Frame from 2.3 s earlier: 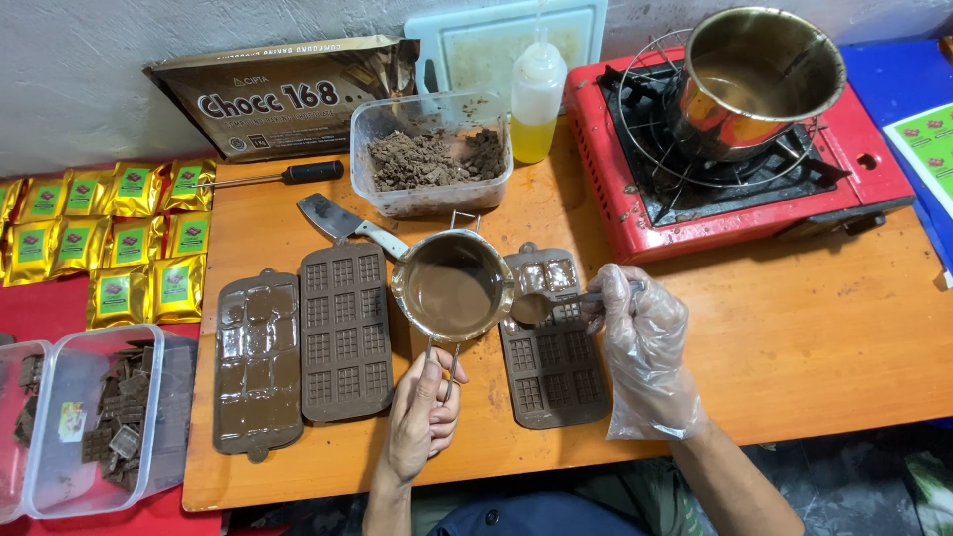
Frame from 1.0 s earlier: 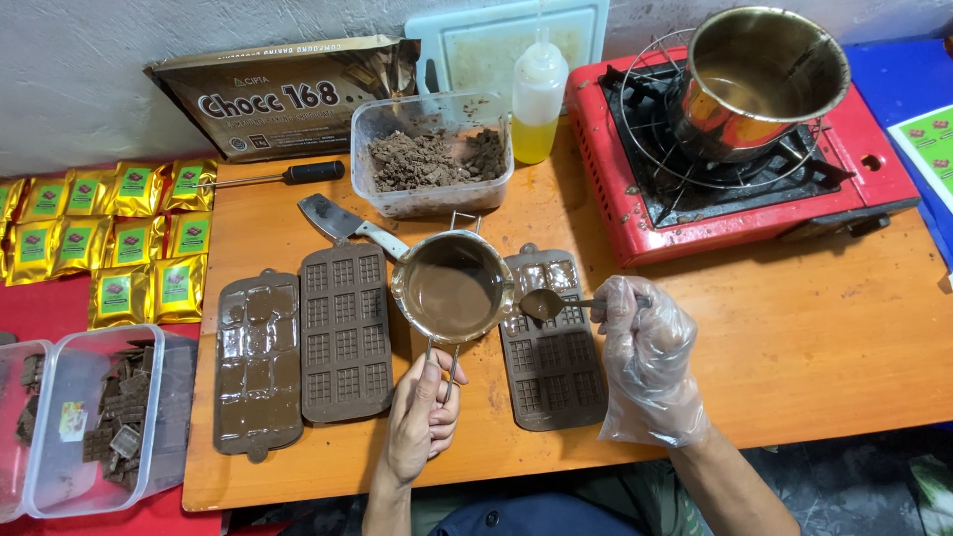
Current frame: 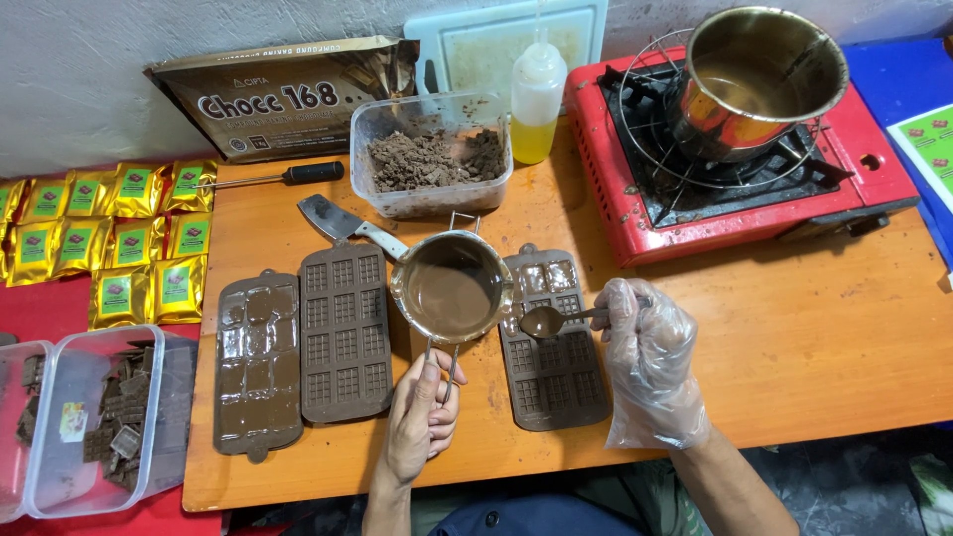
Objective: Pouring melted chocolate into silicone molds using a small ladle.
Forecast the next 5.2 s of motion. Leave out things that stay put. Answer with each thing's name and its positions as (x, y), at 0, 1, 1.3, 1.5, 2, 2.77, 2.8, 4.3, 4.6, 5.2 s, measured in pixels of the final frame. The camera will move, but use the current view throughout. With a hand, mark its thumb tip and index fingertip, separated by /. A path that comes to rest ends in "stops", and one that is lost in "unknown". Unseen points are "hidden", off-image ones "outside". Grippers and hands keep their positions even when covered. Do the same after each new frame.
right hand: (623, 286)/(600, 310) (615, 288)/(594, 314) (610, 291)/(587, 321) (605, 296)/(588, 321) (611, 290)/(584, 311) (613, 289)/(590, 310) (615, 287)/(590, 310) (621, 282)/(597, 305) (617, 286)/(597, 315) (615, 287)/(592, 309)

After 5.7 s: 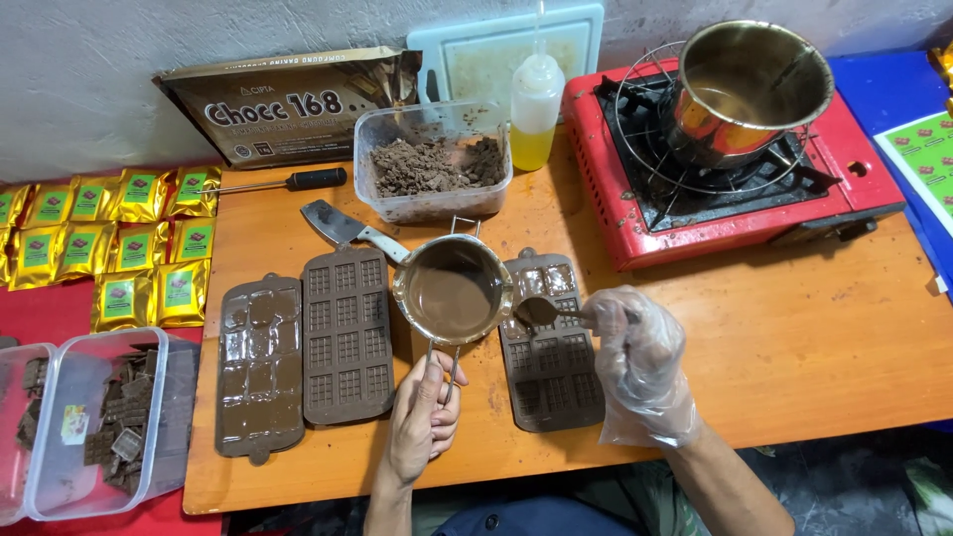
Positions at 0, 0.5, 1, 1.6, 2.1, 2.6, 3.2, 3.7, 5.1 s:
metal spoon: (563, 313) (565, 290) (565, 287) (550, 288) (551, 288) (553, 290) (550, 289) (556, 290) (573, 268)
right hand: (612, 298)/(587, 314) (606, 291)/(589, 294) (594, 299)/(586, 291) (582, 297)/(574, 284) (582, 299)/(570, 289) (579, 302)/(572, 287) (578, 306)/(569, 292) (591, 303)/(574, 301) (661, 267)/(631, 271)

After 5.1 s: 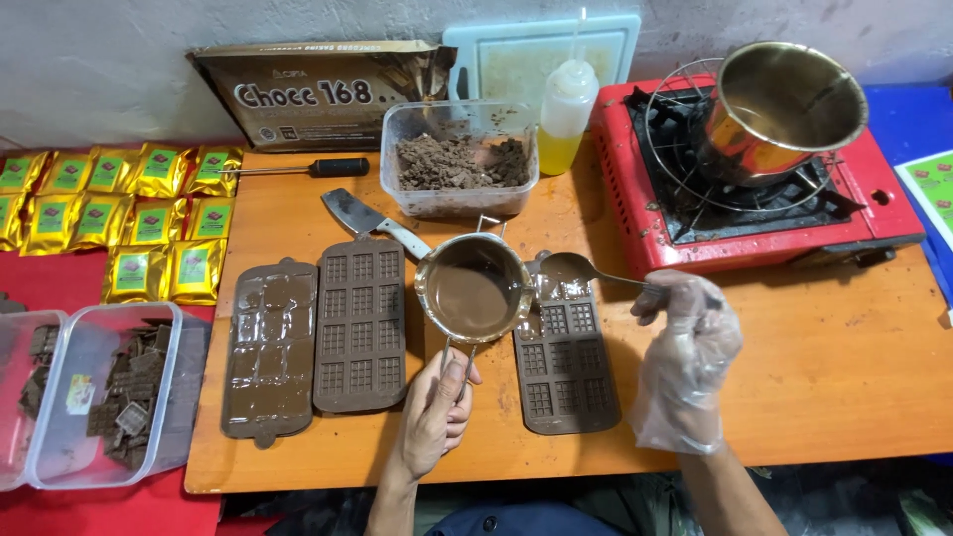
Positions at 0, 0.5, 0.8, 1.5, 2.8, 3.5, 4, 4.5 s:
metal spoon: (599, 274) (521, 311) (514, 314) (538, 306) (597, 285) (598, 282) (593, 278) (606, 272)
right hand: (688, 279)/(657, 282) (572, 300)/(551, 306) (564, 299)/(545, 304) (601, 269)/(585, 289) (661, 274)/(638, 279) (658, 272)/(632, 280) (650, 276)/(626, 276) (684, 261)/(656, 270)

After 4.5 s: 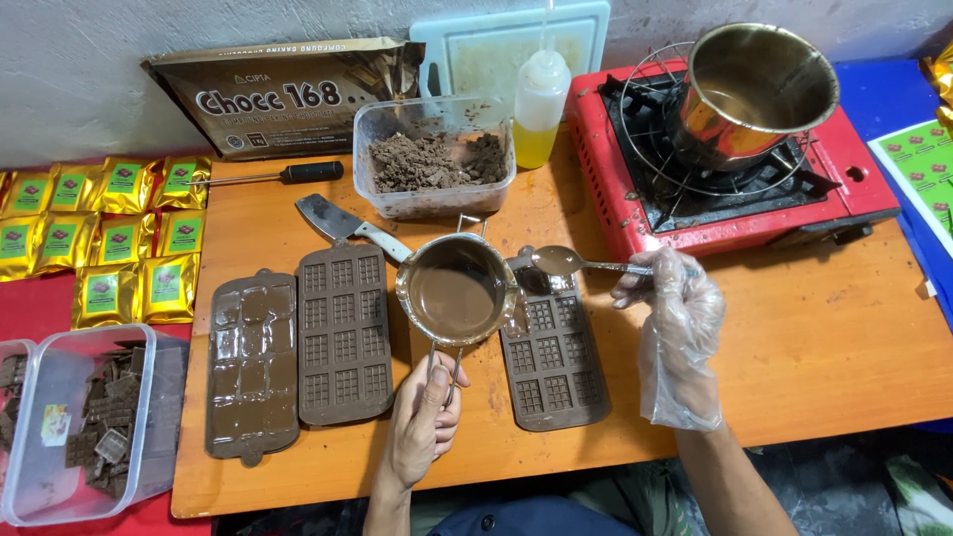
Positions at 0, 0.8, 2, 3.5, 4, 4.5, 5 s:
metal spoon: (588, 265) (488, 307) (548, 272) (574, 275) (570, 273) (573, 268) (587, 262)
right hand: (665, 250)/(638, 261) (521, 338)/(514, 319) (633, 269)/(606, 272) (623, 276)/(600, 276) (617, 272)/(596, 286) (625, 273)/(600, 277) (656, 273)/(630, 268)

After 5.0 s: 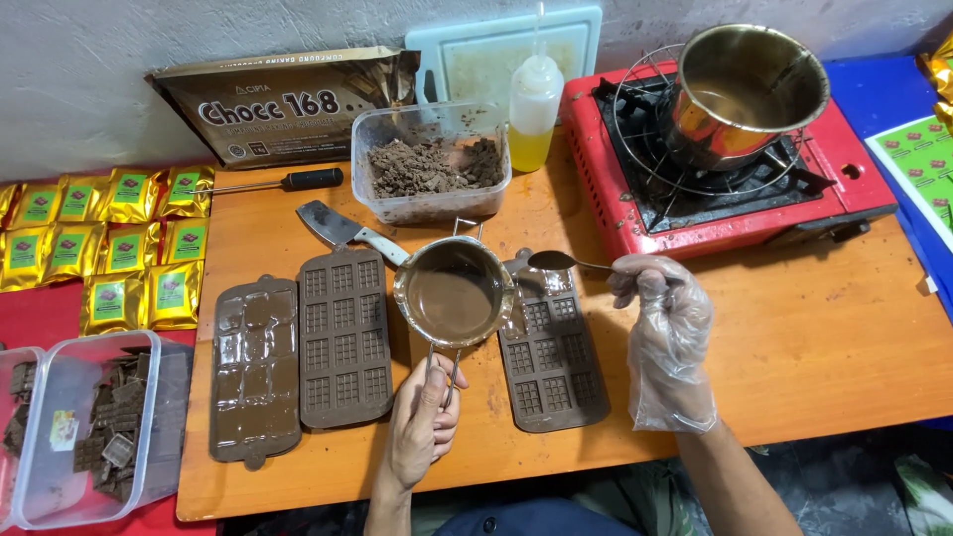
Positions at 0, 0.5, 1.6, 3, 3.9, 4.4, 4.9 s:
metal spoon: (581, 264) (562, 296) (557, 281) (531, 315) (549, 309) (550, 305) (551, 301)
left hand: (441, 372)/(461, 389) (430, 369)/(460, 388) (431, 368)/(457, 387) (427, 369)/(457, 387) stops
right hand: (648, 272)/(624, 268) (618, 285)/(590, 292) (644, 268)/(613, 274) (598, 267)/(579, 291) (610, 280)/(587, 291) stops

